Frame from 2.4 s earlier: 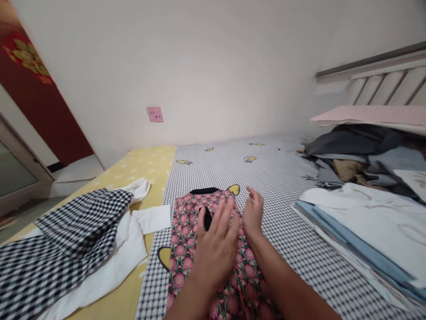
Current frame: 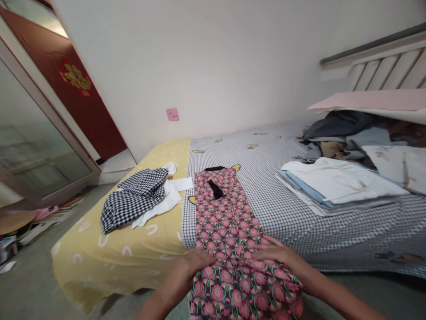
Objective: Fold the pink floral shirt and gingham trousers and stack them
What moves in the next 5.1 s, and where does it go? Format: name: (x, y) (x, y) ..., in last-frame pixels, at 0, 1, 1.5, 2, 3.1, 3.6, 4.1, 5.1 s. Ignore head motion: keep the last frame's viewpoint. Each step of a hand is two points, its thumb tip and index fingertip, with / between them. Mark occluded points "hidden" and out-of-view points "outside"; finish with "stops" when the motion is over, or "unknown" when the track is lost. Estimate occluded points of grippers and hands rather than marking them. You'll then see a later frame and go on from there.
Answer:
pink floral shirt: (230, 244) (223, 214) (225, 213) (222, 213) (225, 213) (223, 212) (220, 198) (223, 204)
left hand: (206, 268)/(216, 261) (211, 223)/(211, 224) (209, 215)/(208, 220) (204, 216)/(199, 215) (200, 220)/(205, 212) (196, 240)/(204, 228) (206, 231)/(205, 221) (205, 211)/(208, 215)
right hand: (260, 262)/(250, 260) (244, 224)/(239, 222) (249, 204)/(254, 199) (226, 218)/(220, 209) (237, 206)/(229, 198) (263, 231)/(242, 230) (245, 204)/(240, 211) (250, 202)/(246, 200)

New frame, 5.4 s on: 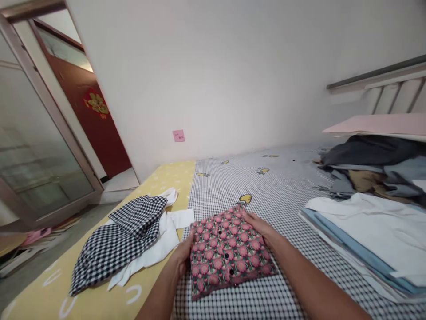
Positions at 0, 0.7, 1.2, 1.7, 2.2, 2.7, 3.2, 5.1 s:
pink floral shirt: (228, 251) (229, 248) (228, 249) (226, 249) (226, 249) (226, 249) (226, 249) (246, 262)
left hand: (197, 227)/(204, 237) (199, 240)/(194, 240) (193, 250)/(188, 233) (228, 257)/(223, 241) (228, 254)/(222, 238) (216, 236)/(212, 224) (206, 241)/(205, 232) unknown
right hand: (240, 213)/(237, 217) (255, 216)/(252, 215) (258, 232)/(253, 215) (232, 237)/(232, 224) (240, 248)/(239, 233) (256, 265)/(252, 247) (257, 263)/(254, 246) (277, 273)/(258, 259)

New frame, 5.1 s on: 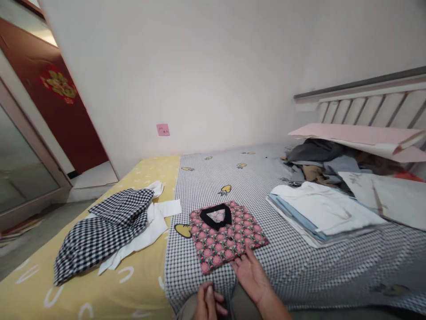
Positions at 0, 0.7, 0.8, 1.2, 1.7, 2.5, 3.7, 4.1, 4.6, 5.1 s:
right hand: (248, 240)/(235, 234) (250, 243)/(256, 241) (255, 247)/(260, 243) (244, 228)/(244, 214) (243, 222)/(240, 213) (239, 207)/(240, 210) (236, 224)/(233, 211) (237, 241)/(233, 228) unknown

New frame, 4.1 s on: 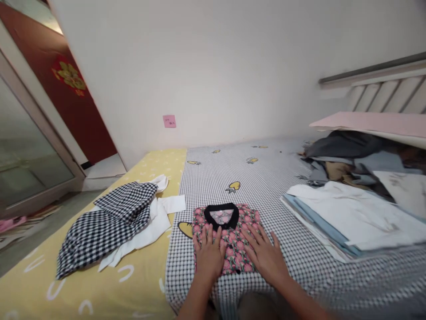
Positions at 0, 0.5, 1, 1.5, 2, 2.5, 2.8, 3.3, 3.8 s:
left hand: (223, 240)/(220, 226) (236, 272)/(240, 251) (232, 271)/(239, 249) (230, 272)/(238, 250) (244, 275)/(240, 249) (239, 282)/(238, 247) (197, 272)/(192, 253) (202, 264)/(195, 271) (205, 249)/(203, 264)

